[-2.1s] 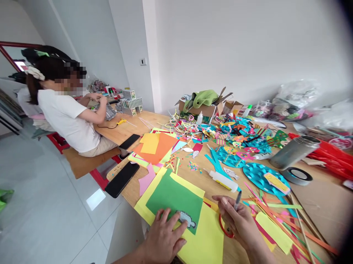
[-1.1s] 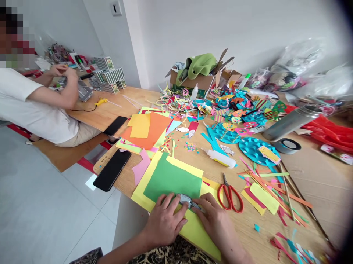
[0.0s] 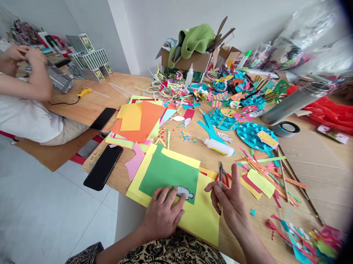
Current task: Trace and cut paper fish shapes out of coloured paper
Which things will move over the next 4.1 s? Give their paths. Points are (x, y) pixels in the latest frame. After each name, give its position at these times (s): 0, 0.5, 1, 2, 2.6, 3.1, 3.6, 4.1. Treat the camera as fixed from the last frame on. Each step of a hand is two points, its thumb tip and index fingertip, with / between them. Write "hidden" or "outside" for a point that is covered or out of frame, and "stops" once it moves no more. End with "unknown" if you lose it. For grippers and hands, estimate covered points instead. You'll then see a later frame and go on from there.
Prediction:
grey pen with black tip: (220, 183) (222, 196) (207, 210) (232, 194) (190, 175) (188, 176) stops
left hand: (182, 211)/(185, 195) (182, 210)/(186, 195) (181, 210)/(184, 194) (186, 217)/(188, 197) stops
right hand: (218, 186)/(229, 167) (221, 198)/(213, 180) (194, 207)/(195, 197) (219, 188)/(209, 176) (180, 174)/(183, 179) (178, 174)/(182, 182) stops

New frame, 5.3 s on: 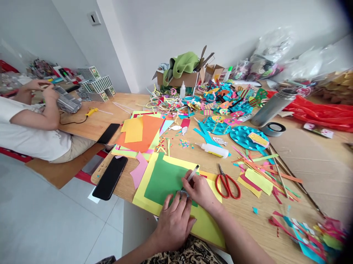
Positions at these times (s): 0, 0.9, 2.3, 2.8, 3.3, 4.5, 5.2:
grey pen with black tip: (191, 177) (206, 206) (206, 212) (206, 212) (206, 212) (198, 177) (192, 179)
right hand: (182, 179)/(185, 183) (197, 200)/(187, 192) (198, 209)/(188, 195) (198, 208)/(188, 196) (198, 208)/(188, 196) (188, 177)/(186, 184) (184, 179)/(185, 187)

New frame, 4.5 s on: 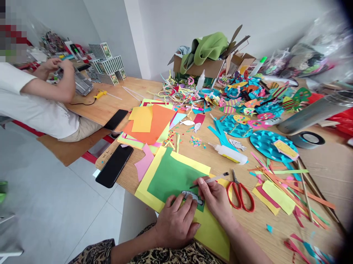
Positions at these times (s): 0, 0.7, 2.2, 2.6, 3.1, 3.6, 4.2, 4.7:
grey pen with black tip: (209, 181) (201, 182) (210, 186) (213, 187) (214, 189) stops
right hand: (198, 180)/(193, 186) (193, 180)/(191, 188) (198, 184)/(197, 194) (201, 185)/(201, 196) stops

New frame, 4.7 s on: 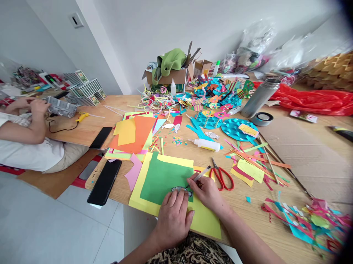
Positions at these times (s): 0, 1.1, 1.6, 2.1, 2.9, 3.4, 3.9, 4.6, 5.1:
grey pen with black tip: (199, 177) (201, 180) (204, 186) (204, 186) (207, 186) (209, 191) (214, 202) (214, 206) (213, 206)
left hand: (193, 211)/(189, 194) (190, 207)/(189, 194) (186, 205)/(189, 194) (188, 207)/(190, 194) (188, 207)/(191, 194) (188, 207)/(191, 194) (185, 207)/(191, 194) (183, 207)/(191, 195) (182, 201)/(192, 195)
right hand: (187, 179)/(190, 187) (190, 182)/(190, 189) (191, 185)/(190, 191) (191, 185)/(191, 194) (194, 184)/(194, 193) (196, 188)/(195, 194) (198, 194)/(196, 199) (197, 198)/(197, 204) (195, 198)/(196, 204)

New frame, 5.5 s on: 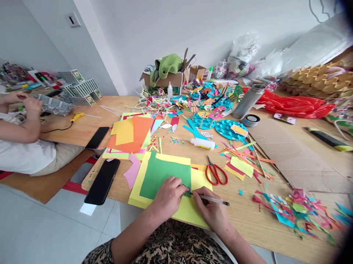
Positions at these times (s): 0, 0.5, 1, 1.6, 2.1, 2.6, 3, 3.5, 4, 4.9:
grey pen with black tip: (210, 198) (208, 199) (208, 199) (208, 199) (209, 204) (200, 203) (200, 200) (179, 169) (180, 174) (180, 176)
left hand: (183, 191)/(188, 192) (183, 191)/(188, 192) (183, 191)/(188, 192) (183, 191)/(189, 192) (183, 191)/(188, 191) (186, 200)/(188, 192) (190, 207)/(186, 193) stops
right hand: (194, 193)/(193, 199) (193, 193)/(190, 197) (192, 194)/(189, 196) (192, 195)/(190, 199) (199, 191)/(195, 184) (195, 194)/(191, 191) (192, 193)/(189, 187) (166, 171)/(170, 180) (168, 175)/(174, 186) (169, 177)/(176, 187)

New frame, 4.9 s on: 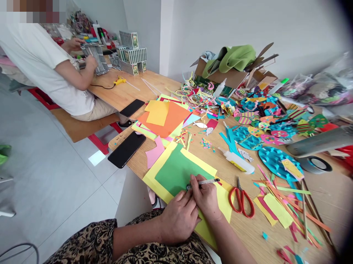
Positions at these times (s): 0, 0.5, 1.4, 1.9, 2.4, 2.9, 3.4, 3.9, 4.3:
grey pen with black tip: (204, 183) (205, 182) (204, 181) (203, 183) (203, 184) (203, 182) (203, 182) (202, 182) (212, 182)

